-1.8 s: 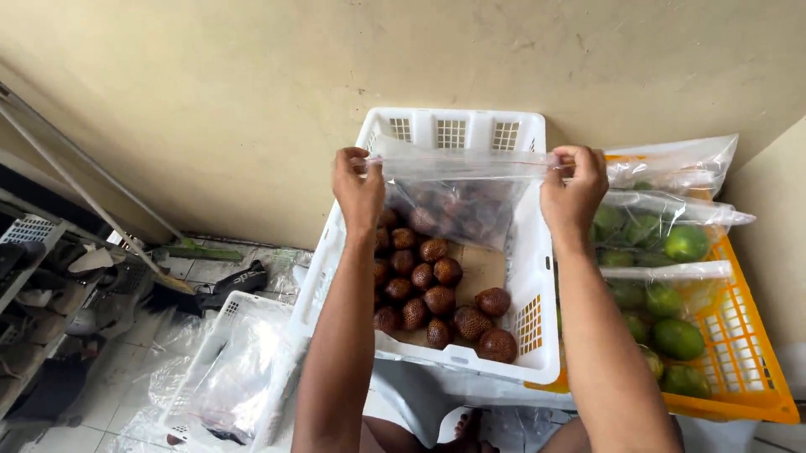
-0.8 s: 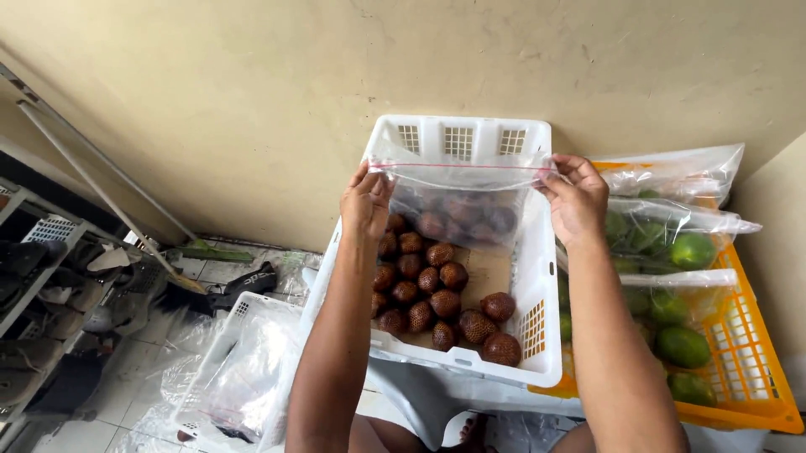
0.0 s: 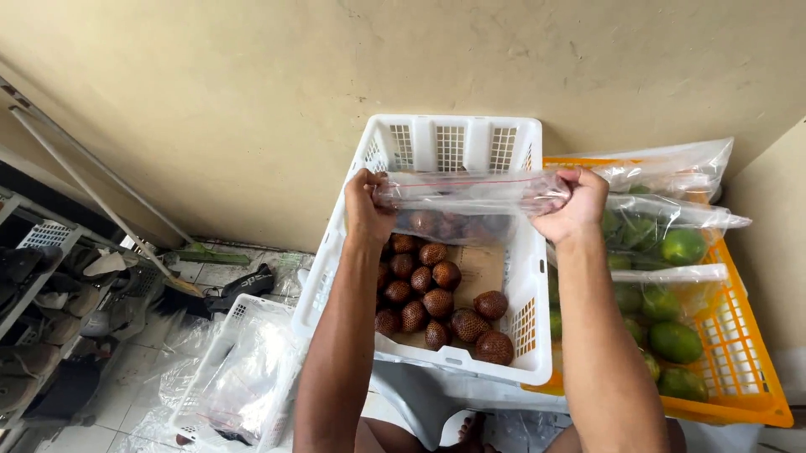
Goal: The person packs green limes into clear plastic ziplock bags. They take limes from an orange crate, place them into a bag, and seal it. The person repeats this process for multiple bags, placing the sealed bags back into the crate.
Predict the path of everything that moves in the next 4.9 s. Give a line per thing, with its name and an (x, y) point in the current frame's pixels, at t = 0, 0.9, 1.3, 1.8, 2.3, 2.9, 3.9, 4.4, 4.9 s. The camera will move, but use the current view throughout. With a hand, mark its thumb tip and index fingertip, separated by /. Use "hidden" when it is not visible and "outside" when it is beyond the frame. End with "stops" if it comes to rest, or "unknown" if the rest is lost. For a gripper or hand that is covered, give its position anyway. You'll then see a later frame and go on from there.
clear ziplock bag: (463, 204) (470, 203) (459, 204) (452, 202) (458, 209) (451, 214) (434, 199) (461, 203) (446, 211)
left hand: (377, 183)/(376, 179) (411, 192)/(407, 176) (393, 191)/(381, 182) (381, 184)/(378, 174) (395, 192)/(390, 198) (364, 177)/(370, 178) (348, 189)/(338, 183) (388, 197)/(385, 200) (376, 196)/(374, 185)
right hand: (559, 175)/(568, 186) (577, 179)/(578, 164) (548, 177)/(551, 165) (556, 175)/(557, 164) (553, 174)/(560, 164) (545, 194)/(542, 195) (519, 193)/(521, 163) (547, 182)/(546, 172) (545, 194)/(535, 192)

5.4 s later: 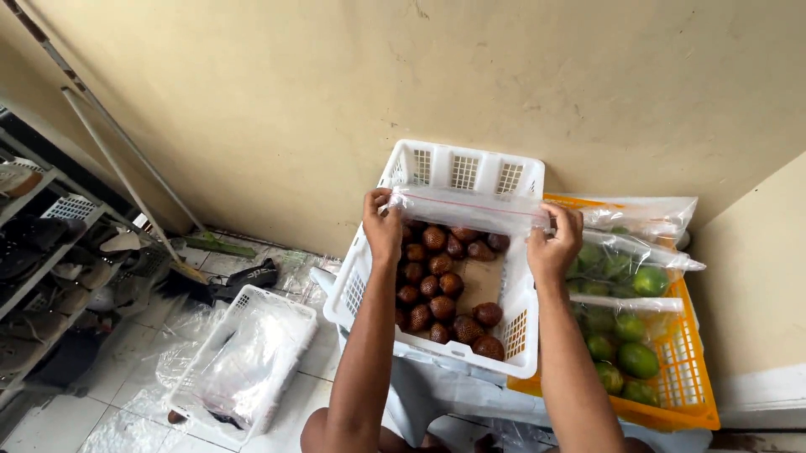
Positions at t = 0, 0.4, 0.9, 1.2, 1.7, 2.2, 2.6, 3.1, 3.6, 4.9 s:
clear ziplock bag: (466, 210) (470, 203) (480, 219) (483, 224) (472, 221) (473, 220) (473, 201) (486, 241) (453, 247) (457, 294)
left hand: (395, 207)/(388, 191) (404, 197)/(400, 186) (425, 207)/(433, 203) (415, 208)/(421, 207) (419, 214)/(412, 203) (412, 215)/(405, 191) (406, 202)/(400, 179) (460, 239)/(468, 239) (424, 239)/(433, 229) (433, 256)/(447, 257)
right hand: (543, 227)/(546, 204) (542, 221)/(551, 203) (545, 220)/(540, 219) (559, 219)/(553, 215) (521, 225)/(538, 205) (536, 223)/(543, 206) (545, 220)/(556, 210) (527, 229)/(529, 214) (448, 276)/(454, 286) (598, 305)/(587, 293)

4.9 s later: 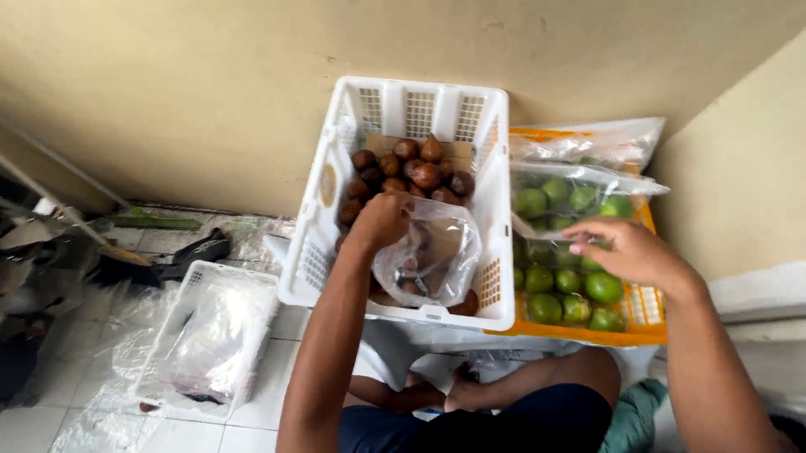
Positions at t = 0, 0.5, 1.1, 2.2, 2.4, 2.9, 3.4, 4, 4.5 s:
green lime: (576, 310) (577, 305) (529, 249) (449, 230) stops
green lime: (544, 310) (544, 310) (544, 310) (544, 310) (529, 307) (564, 251) (443, 240) (436, 247) (436, 247)
right hand: (574, 249)/(562, 237) (572, 316)/(580, 292) (521, 271)/(517, 227) (563, 291)/(566, 283) (525, 309)/(546, 316) (572, 278)/(554, 230) (443, 258)/(439, 227) (587, 233)/(582, 228) (592, 297)/(611, 267)

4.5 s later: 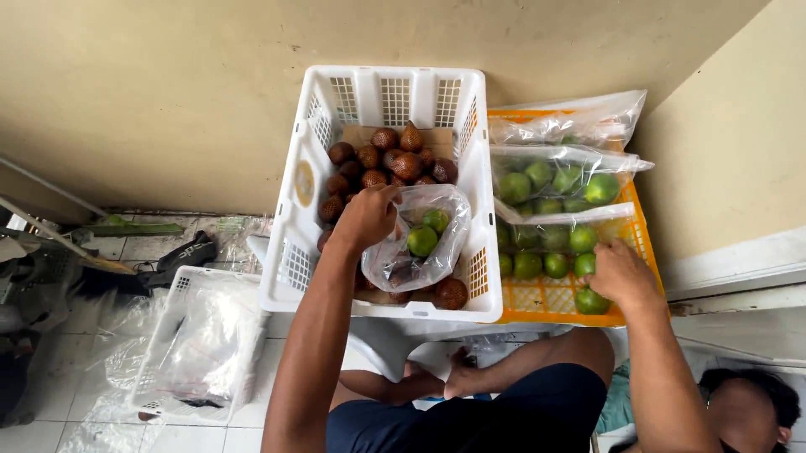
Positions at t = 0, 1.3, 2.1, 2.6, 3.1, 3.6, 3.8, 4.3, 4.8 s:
clear ziplock bag: (417, 238) (417, 235) (416, 239) (415, 238) (418, 237) (416, 229) (402, 237) (394, 221) (384, 184)
green lime: (436, 220) (436, 220) (436, 220) (436, 220) (436, 220) (436, 220) (436, 220) (436, 207) (423, 183)
green lime: (422, 240) (422, 240) (422, 240) (422, 240) (422, 240) (422, 240) (422, 240) (408, 222) (394, 192)
large green lime: (589, 267) (410, 261) (405, 263) (405, 263) (405, 263) (405, 263) (405, 263) (375, 245) (362, 209)
small green lime: (555, 264) (555, 264) (555, 264) (553, 263) (579, 238) (415, 262) (381, 261) (338, 263) (327, 216)
left hand: (383, 207)/(397, 206) (388, 204)/(397, 202) (385, 206)/(397, 202) (390, 205)/(396, 203) (414, 223)/(396, 162) (384, 259)/(362, 235) (365, 260)/(352, 238) (327, 229)/(324, 214) (314, 177)/(309, 165)
right hand: (581, 280)/(599, 249) (415, 277)/(408, 245) (578, 264)/(586, 252) (553, 285)/(558, 257) (576, 256)/(571, 218) (407, 273)/(396, 245) (428, 216)/(415, 193) (467, 168)/(462, 169) (455, 155)/(447, 139)

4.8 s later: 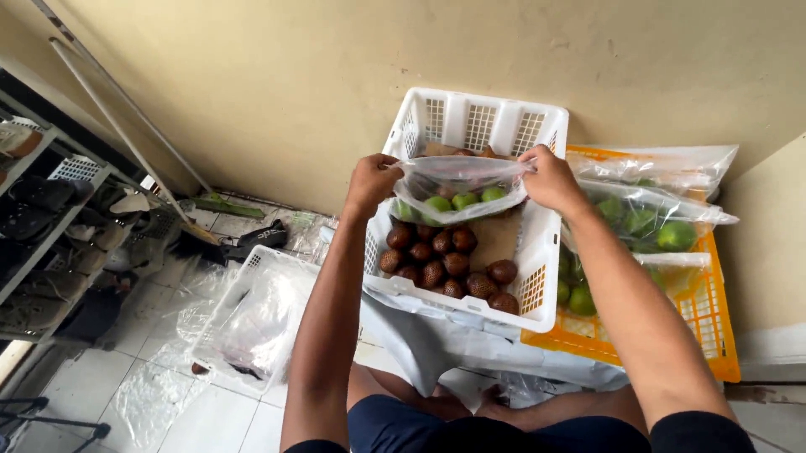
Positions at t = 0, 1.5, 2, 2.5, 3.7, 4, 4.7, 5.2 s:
clear ziplock bag: (458, 190) (478, 193) (479, 192) (476, 199) (474, 188) (473, 183) (483, 193) (484, 185)
green lime: (494, 196) (514, 215) stops
green lime: (465, 201) (485, 215) stops
large green lime: (436, 208) (454, 205) stops
small green lime: (403, 209) (423, 203) stops
left hand: (401, 172)/(398, 163) (426, 171)/(419, 173) (411, 167)/(413, 167) (415, 171)/(413, 170) (401, 164)/(394, 161) (414, 160)/(398, 159) (416, 176)/(413, 166) (406, 147)/(418, 153)
right hand: (529, 176)/(524, 161) (558, 177)/(551, 174) (558, 202)/(540, 174) (549, 219)/(531, 191) (550, 177)/(553, 162) (547, 178)/(557, 153) (572, 178)/(568, 172) (578, 167)/(569, 158)

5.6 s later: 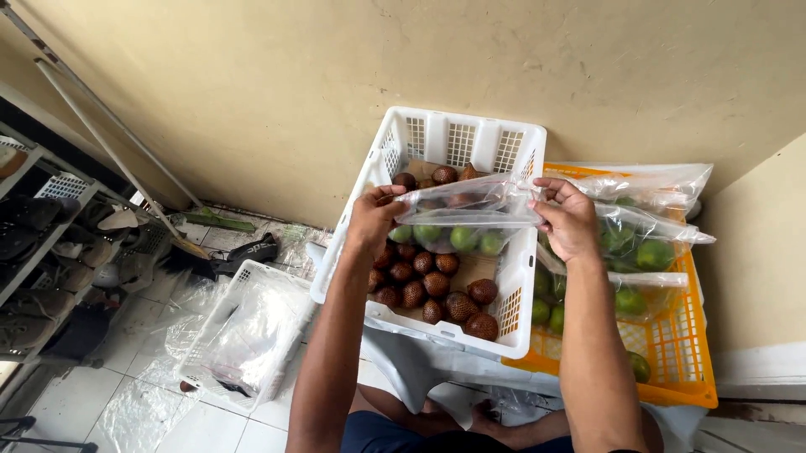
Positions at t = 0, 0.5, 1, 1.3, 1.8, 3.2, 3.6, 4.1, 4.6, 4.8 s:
clear ziplock bag: (461, 215) (460, 217) (467, 217) (468, 226) (476, 231) (477, 232) (479, 224) (489, 224) (469, 224) (461, 237)
green lime: (491, 243) (487, 247) (489, 256) (489, 257) (489, 260) (492, 262) (493, 260) (494, 261) (488, 257) (485, 261)
green lime: (463, 238) (460, 241) (461, 248) (459, 250) stops
large green lime: (427, 230) (425, 236) (427, 243) (427, 246) (428, 251) stops
small green lime: (401, 233) (395, 238) (396, 240) (394, 238) hidden (394, 252) (395, 251) (395, 253) (399, 263) (400, 267)
left hand: (411, 204)/(406, 193) (371, 188)/(374, 180) (399, 200)/(397, 192) (390, 215)/(384, 207) (374, 205)/(378, 196) (373, 199)/(376, 198) (379, 190)/(390, 183) (382, 184)/(385, 179) (366, 183)/(388, 189) (375, 210)/(380, 200)
right hand: (529, 204)/(535, 181) (561, 207)/(557, 193) (565, 222)/(557, 196) (560, 227)/(572, 209) (598, 231)/(584, 213) (617, 234)/(605, 215) (602, 231)/(593, 225) (638, 212)/(633, 200) (628, 206)/(589, 208) (591, 239)/(569, 221)

